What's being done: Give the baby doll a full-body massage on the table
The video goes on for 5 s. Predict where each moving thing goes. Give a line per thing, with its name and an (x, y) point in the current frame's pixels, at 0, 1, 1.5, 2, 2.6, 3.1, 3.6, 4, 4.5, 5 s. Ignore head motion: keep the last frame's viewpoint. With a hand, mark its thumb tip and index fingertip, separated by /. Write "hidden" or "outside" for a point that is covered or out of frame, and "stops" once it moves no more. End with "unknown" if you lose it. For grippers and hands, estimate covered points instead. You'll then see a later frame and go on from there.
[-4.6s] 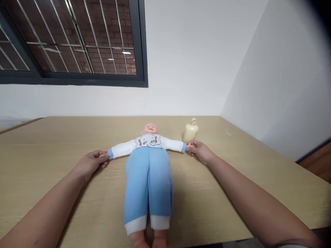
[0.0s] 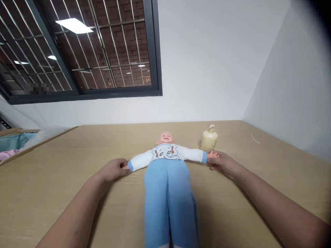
baby doll in white top and blue pants: (167, 172) (171, 178) (168, 172) (167, 178) (172, 182) (167, 179) (168, 174) (170, 176) (169, 175) (167, 175)
left hand: (130, 171)/(125, 169) (161, 178)/(164, 156) (137, 154)/(133, 153) (148, 159)/(146, 152) (166, 190)/(168, 162) unknown
right hand: (207, 159)/(208, 158) (185, 182)/(179, 159) (204, 148)/(198, 149) (198, 156)/(199, 157) (182, 192)/(176, 164) (200, 153)/(199, 146) (200, 152)/(199, 149) (184, 177)/(179, 160) (194, 159)/(193, 149) (205, 150)/(203, 150)

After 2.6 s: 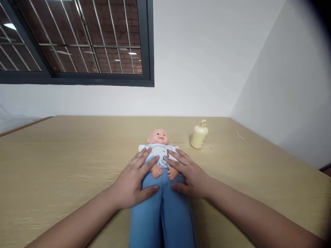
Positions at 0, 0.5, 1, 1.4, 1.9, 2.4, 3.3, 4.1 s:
baby doll in white top and blue pants: (162, 179) (157, 175) (158, 170) (160, 173) (159, 171) (157, 171) (159, 172) (156, 170)
right hand: (173, 188)/(167, 160) (192, 148)/(191, 141) (191, 148)/(190, 145) (175, 173)/(170, 156) (186, 155)/(185, 144) (195, 146)/(194, 145) (175, 172)/(173, 152) (195, 146)/(194, 144)

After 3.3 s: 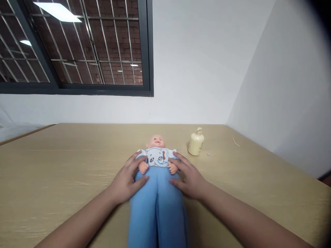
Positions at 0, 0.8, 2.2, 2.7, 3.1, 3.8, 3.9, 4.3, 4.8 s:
right hand: (172, 178)/(171, 158) (192, 153)/(191, 150) (193, 152)/(194, 154) (171, 191)/(168, 164) (185, 161)/(186, 148) (186, 163)/(184, 152) (184, 168)/(182, 153) (172, 185)/(168, 164) (192, 152)/(191, 151)

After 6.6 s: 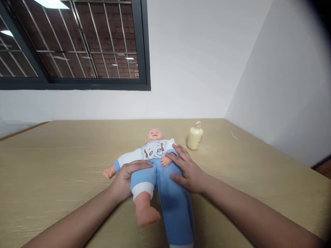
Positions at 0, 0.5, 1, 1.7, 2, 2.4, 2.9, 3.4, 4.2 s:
left hand: (149, 179)/(153, 168) (148, 206)/(159, 178) (145, 217)/(174, 215) (152, 178)/(158, 170) (152, 179)/(161, 173) (148, 199)/(158, 175) (147, 200)/(166, 190) (151, 187)/(161, 178) (148, 201)/(163, 183)
right hand: (171, 178)/(168, 155) (192, 145)/(189, 142) (193, 144)/(189, 144) (171, 175)/(171, 150) (171, 178)/(167, 153) (184, 152)/(184, 142) (191, 148)/(191, 148) (179, 161)/(179, 144) unknown

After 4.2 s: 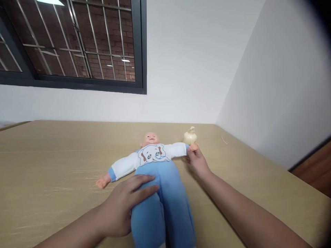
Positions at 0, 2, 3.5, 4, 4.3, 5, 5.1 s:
left hand: (142, 209)/(158, 188) (146, 196)/(155, 177) (144, 199)/(157, 187) (151, 196)/(159, 181) (148, 202)/(157, 181) (148, 205)/(162, 191) (147, 202)/(159, 185)

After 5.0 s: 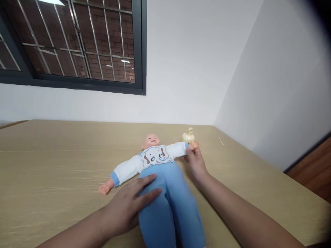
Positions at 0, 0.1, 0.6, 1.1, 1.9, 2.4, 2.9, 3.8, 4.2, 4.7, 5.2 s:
baby doll in white top and blue pants: (161, 174) (159, 174) (157, 173) (157, 172) (150, 169) (148, 172) (146, 179) (147, 181) (145, 180) (147, 178) (148, 180)
left hand: (145, 205)/(160, 191) (144, 202)/(157, 185) (145, 195)/(156, 181) (141, 203)/(158, 187) (138, 180)/(139, 169) unknown
right hand: (187, 149)/(185, 144) (179, 160)/(180, 144) (165, 179)/(166, 153) (180, 155)/(180, 151) (170, 192)/(156, 173) (167, 206)/(156, 188) (167, 220)/(153, 200) (166, 220)/(153, 203) (158, 246)/(141, 236) (165, 197)/(152, 185) (168, 197)/(148, 189)

